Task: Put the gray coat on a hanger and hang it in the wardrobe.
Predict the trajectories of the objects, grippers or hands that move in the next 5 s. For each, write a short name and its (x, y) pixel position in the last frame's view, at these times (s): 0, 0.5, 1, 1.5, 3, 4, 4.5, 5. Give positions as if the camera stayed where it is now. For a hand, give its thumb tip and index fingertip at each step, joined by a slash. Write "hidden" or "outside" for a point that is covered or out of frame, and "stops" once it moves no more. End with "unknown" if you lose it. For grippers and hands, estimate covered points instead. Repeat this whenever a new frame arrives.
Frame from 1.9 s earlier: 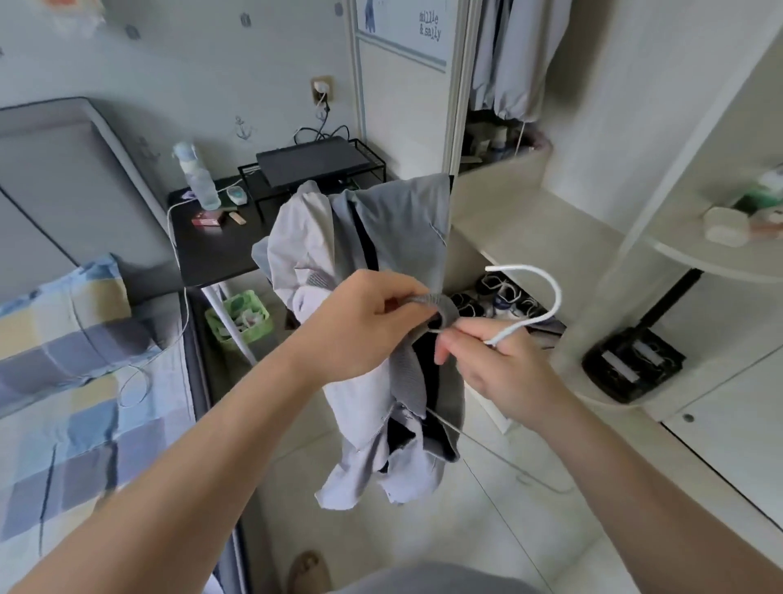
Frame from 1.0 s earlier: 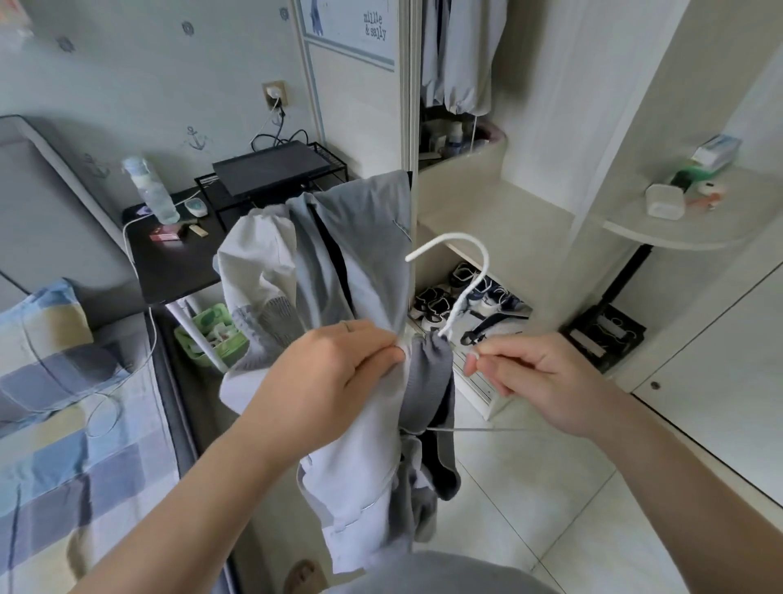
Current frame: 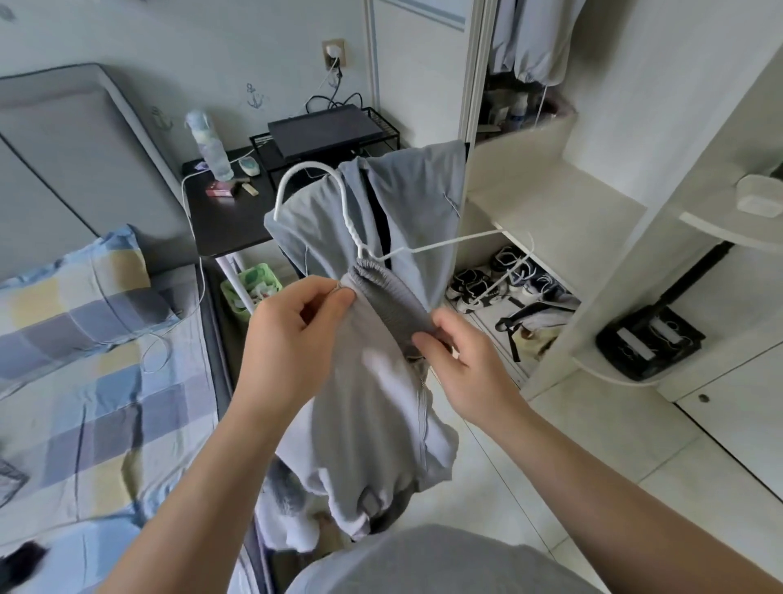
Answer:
light gray coat: (361, 416) (368, 417) (372, 420) (410, 415) (438, 405) (417, 392) (419, 396) (432, 415)
white wire hanger: (365, 254) (385, 262) (360, 292) (430, 269) (496, 292) (488, 304) (480, 312) (473, 304)
left hand: (346, 289)/(352, 313) (361, 296)/(365, 313) (333, 320)/(343, 335) (391, 314)/(400, 330) (350, 361)/(348, 346) (291, 309)/(295, 304) (257, 278)/(286, 273) (372, 323)/(382, 320)
right hand: (415, 334)/(425, 350) (425, 405)/(430, 393) (508, 336)/(520, 341) (451, 298)/(451, 304) (469, 298)/(485, 321) (462, 310)/(474, 332) (454, 319)/(472, 342) (447, 314)/(451, 322)

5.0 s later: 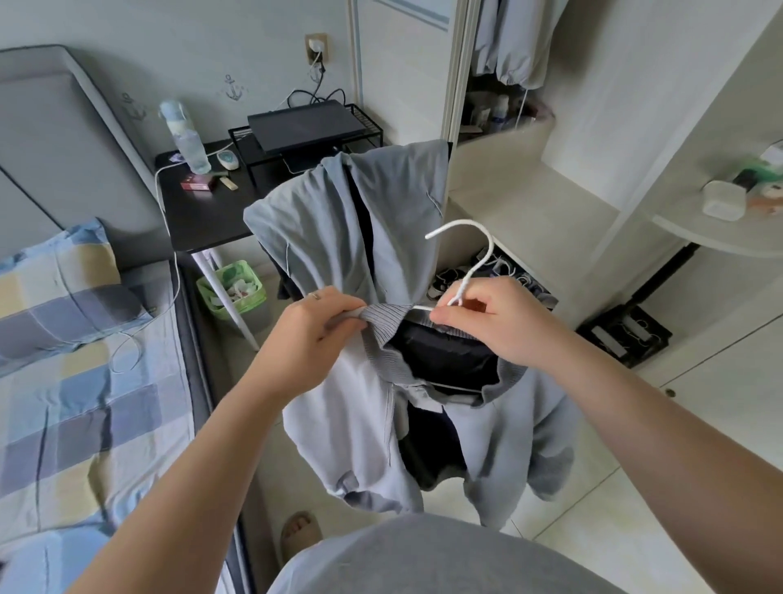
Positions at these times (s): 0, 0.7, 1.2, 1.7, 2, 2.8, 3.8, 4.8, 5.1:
light gray coat: (416, 410) (383, 377) (370, 389) (382, 392) (391, 386) (407, 360) (489, 323) (551, 185) (551, 118)
white wire hanger: (456, 300) (369, 258) (379, 286) (366, 278) (390, 292) (420, 242) (505, 202) (621, 31) outside
left hand: (356, 318)/(366, 316) (288, 298)/(307, 288) (293, 314)/(308, 302) (291, 322)/(307, 310) (306, 323)/(322, 327) (334, 287)/(350, 274) (417, 241)/(432, 237) (512, 86)/(528, 82) (533, 20)/(549, 16)
right hand: (431, 309)/(435, 317) (501, 329)/(521, 347) (489, 338)/(476, 330) (494, 320)/(492, 324) (513, 278)/(512, 290) (533, 293)/(534, 310) (625, 347)/(635, 305) (598, 83)/(584, 93) outside/(587, 8)

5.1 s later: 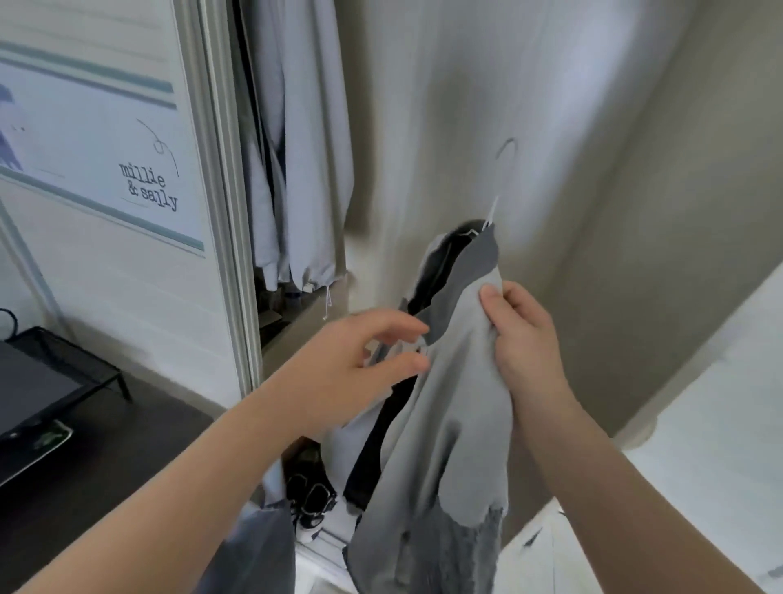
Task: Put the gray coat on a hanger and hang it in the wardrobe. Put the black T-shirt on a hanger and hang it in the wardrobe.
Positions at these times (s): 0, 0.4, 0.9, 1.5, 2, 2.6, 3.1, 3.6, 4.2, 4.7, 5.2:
light gray coat: (447, 410) (400, 211) (411, 33) outside outside outside outside outside hidden hidden hidden
white wire hanger: (488, 222) outside outside outside outside outside outside outside hidden hidden hidden
left hand: (426, 356)/(434, 331) (436, 203)/(421, 177) outside outside outside outside outside outside unknown
right hand: (484, 286)/(477, 307) (436, 60)/(440, 75) outside outside outside outside outside outside unknown

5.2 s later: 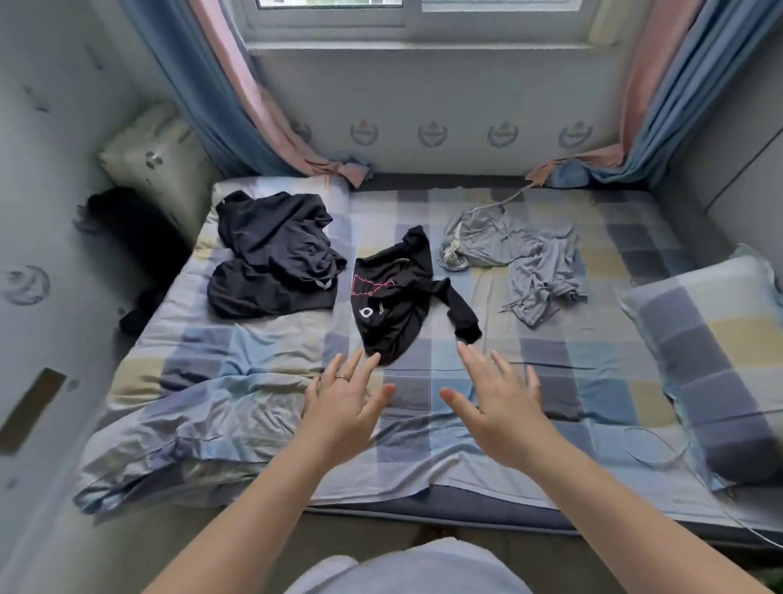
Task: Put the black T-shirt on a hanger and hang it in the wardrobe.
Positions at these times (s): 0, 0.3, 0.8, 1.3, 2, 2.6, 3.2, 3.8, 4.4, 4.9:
black T-shirt with white graphic: (279, 242) (279, 242) (279, 242) (279, 242) (284, 252) (337, 308) (338, 312) (333, 308) (331, 296) (374, 293)
black pants: (257, 294) (257, 294) (257, 294) (257, 294) (257, 294) (254, 306) (277, 306) stops
left hand: (389, 382)/(377, 351) (385, 330)/(378, 314) (323, 305)/(322, 301) (290, 290)/(285, 273) (315, 308)/(316, 310) (377, 387)/(376, 391) (328, 316)/(324, 296) (292, 320)/(287, 318) (323, 305)/(310, 305) (375, 247)/(372, 250)
right hand: (444, 385)/(457, 339) (435, 335)/(448, 307) (363, 305)/(378, 294) (318, 292)/(326, 275) (339, 301)/(340, 303) (412, 381)/(410, 388) (356, 323)/(362, 308) (316, 328)/(319, 325) (319, 342)/(328, 332) (395, 308)/(389, 309)

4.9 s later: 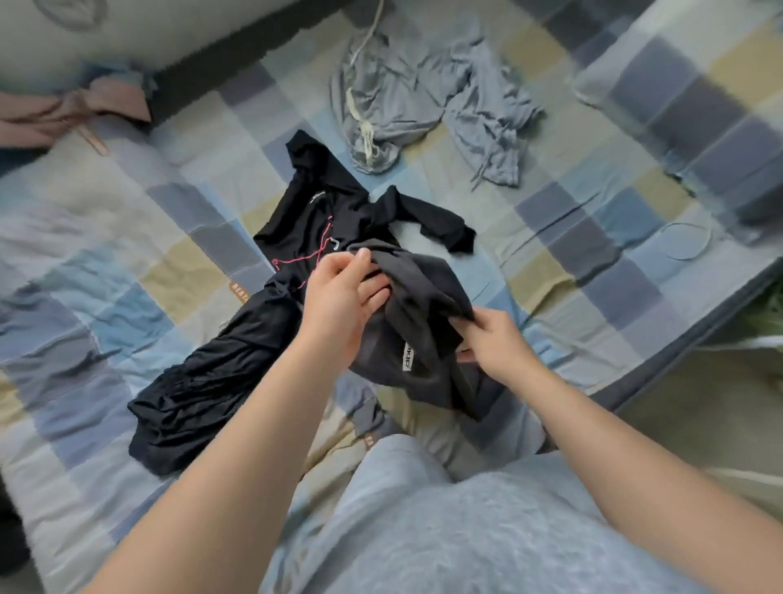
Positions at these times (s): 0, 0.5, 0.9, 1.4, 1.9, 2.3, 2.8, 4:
black T-shirt with white graphic: (416, 325) (674, 360) outside outside outside outside outside outside
left hand: (368, 251)/(369, 261) (627, 325)/(624, 335) outside unknown
right hand: (449, 316)/(442, 324) (746, 260)/(728, 289) outside (727, 548)/outside unknown

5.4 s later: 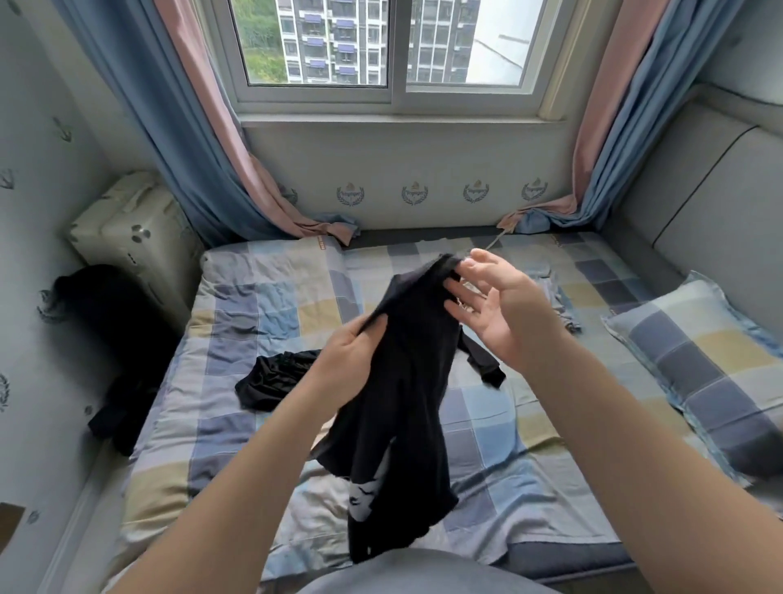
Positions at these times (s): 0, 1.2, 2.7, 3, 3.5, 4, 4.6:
black T-shirt with white graphic: (398, 398) (447, 416) (423, 413) (455, 418) (401, 413) (428, 419) outside
left hand: (388, 316)/(412, 319) (401, 367)/(386, 351) (398, 351)/(387, 332) (427, 356)/(431, 349) (381, 357)/(390, 343) (414, 392)/(386, 328) (650, 513)/(673, 520)
right hand: (464, 268)/(463, 253) (444, 317)/(446, 346) (432, 312)/(419, 325) (436, 286)/(426, 288) (423, 376)/(424, 389) (466, 353)/(455, 342) outside

